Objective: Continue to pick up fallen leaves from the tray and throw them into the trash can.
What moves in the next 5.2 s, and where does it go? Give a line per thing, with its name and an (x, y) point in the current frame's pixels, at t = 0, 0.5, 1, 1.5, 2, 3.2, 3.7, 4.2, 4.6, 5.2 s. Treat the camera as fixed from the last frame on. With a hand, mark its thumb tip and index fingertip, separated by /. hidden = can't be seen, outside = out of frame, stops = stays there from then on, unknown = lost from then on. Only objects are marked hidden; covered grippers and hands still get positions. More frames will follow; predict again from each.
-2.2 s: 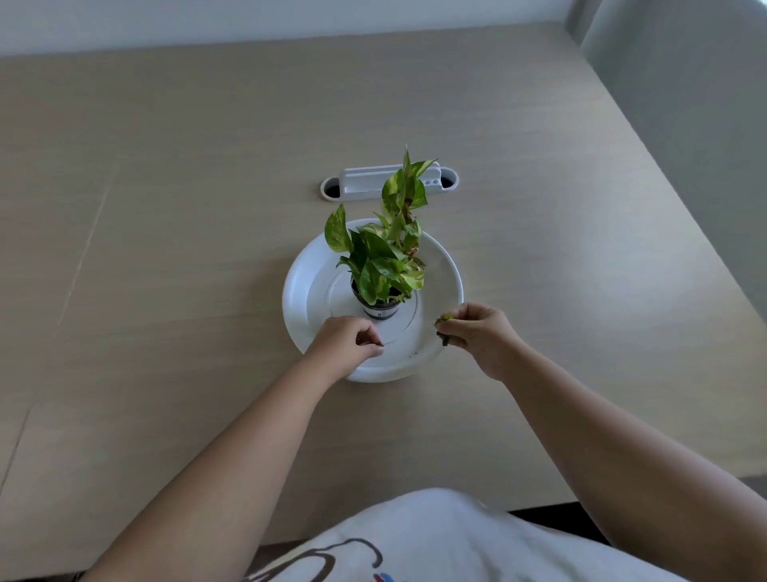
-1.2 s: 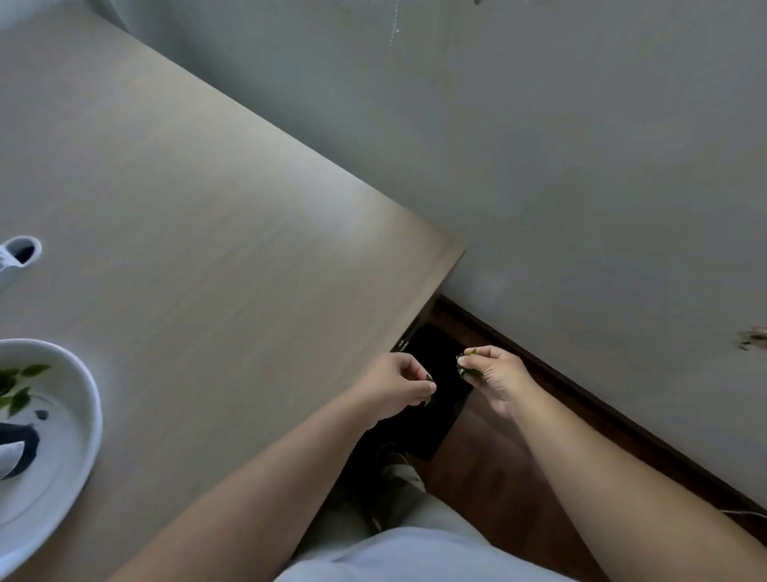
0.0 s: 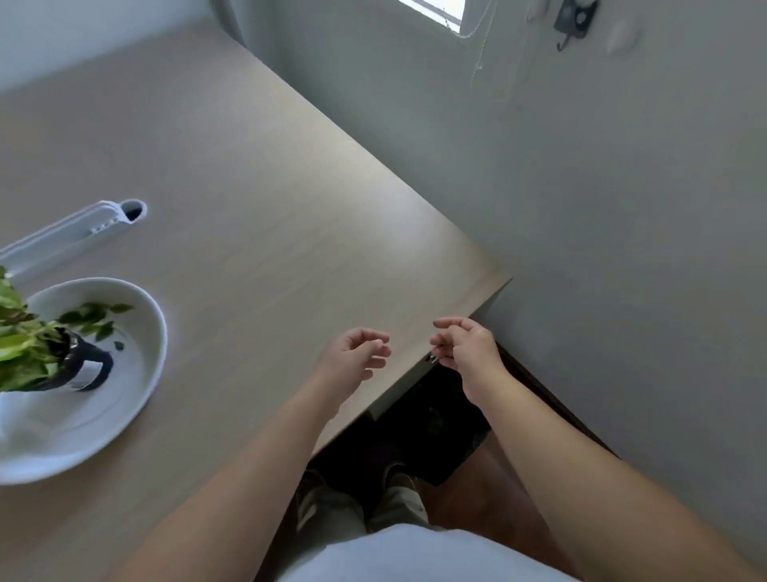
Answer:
round white tray: (62, 378) (62, 378) (116, 377) (105, 357) (104, 352) stops
small potted pothos plant: (38, 348) (38, 348) (64, 348) (23, 335) (12, 331) stops
bunch of fallen green leaves: (91, 317) (91, 317) (91, 317) (91, 317) (91, 317) (91, 317) (83, 390) (100, 384) stops
light green fallen leaves: (120, 308) (120, 308) (120, 308) (120, 308) (120, 308) (120, 308) (58, 416) (82, 405) (58, 415) (66, 413)
left hand: (379, 346)/(389, 344) (158, 377)/(144, 361) (118, 456)/(133, 425) (58, 454)/(81, 426) outside/(20, 424) (52, 412)/(84, 395) (48, 412)/(88, 385) (90, 399)/(112, 382) (71, 405)/(70, 404) (67, 427)/(77, 412)
right hand: (448, 338)/(433, 327) (251, 331)/(233, 333) (183, 331)/(156, 323) (99, 397)/(121, 387) (137, 385)/(128, 384) (124, 399)/(120, 390) (126, 399)/(123, 391) (99, 395)/(130, 369) (108, 380)/(127, 365) (125, 386)/(123, 384)

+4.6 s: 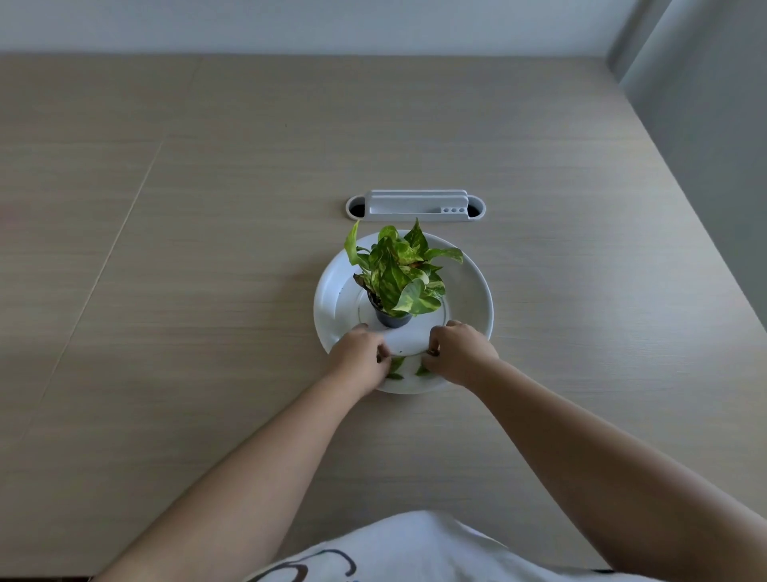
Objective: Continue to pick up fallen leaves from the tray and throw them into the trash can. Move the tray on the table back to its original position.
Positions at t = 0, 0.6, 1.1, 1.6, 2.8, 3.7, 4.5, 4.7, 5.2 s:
round white tray: (404, 311) (404, 311) (404, 311) (404, 311) (404, 311) (404, 311) (404, 311) (403, 311) (408, 295)
small potted pothos plant: (398, 275) (398, 275) (398, 275) (398, 275) (398, 275) (398, 275) (398, 275) (400, 278) (404, 257)
bunch of fallen green leaves: (427, 361) (419, 358) (436, 338) (502, 348) outside hidden hidden hidden hidden
light green fallen leaves: (394, 367) (393, 366) (369, 343) (440, 371) outside hidden hidden hidden hidden
left hand: (392, 357)/(386, 352) (372, 368)/(378, 357) (365, 352)/(366, 347) (442, 379)/(435, 369) outside (655, 519)/(670, 517) (383, 396)/(379, 392) (351, 375)/(331, 360) (350, 350)/(327, 322)
right hand: (425, 358)/(436, 351) (424, 366)/(418, 360) (435, 352)/(434, 349) (488, 356)/(499, 351) outside (766, 549)/(745, 527) (476, 392)/(469, 390) (461, 378)/(457, 386) (463, 348)/(461, 354)

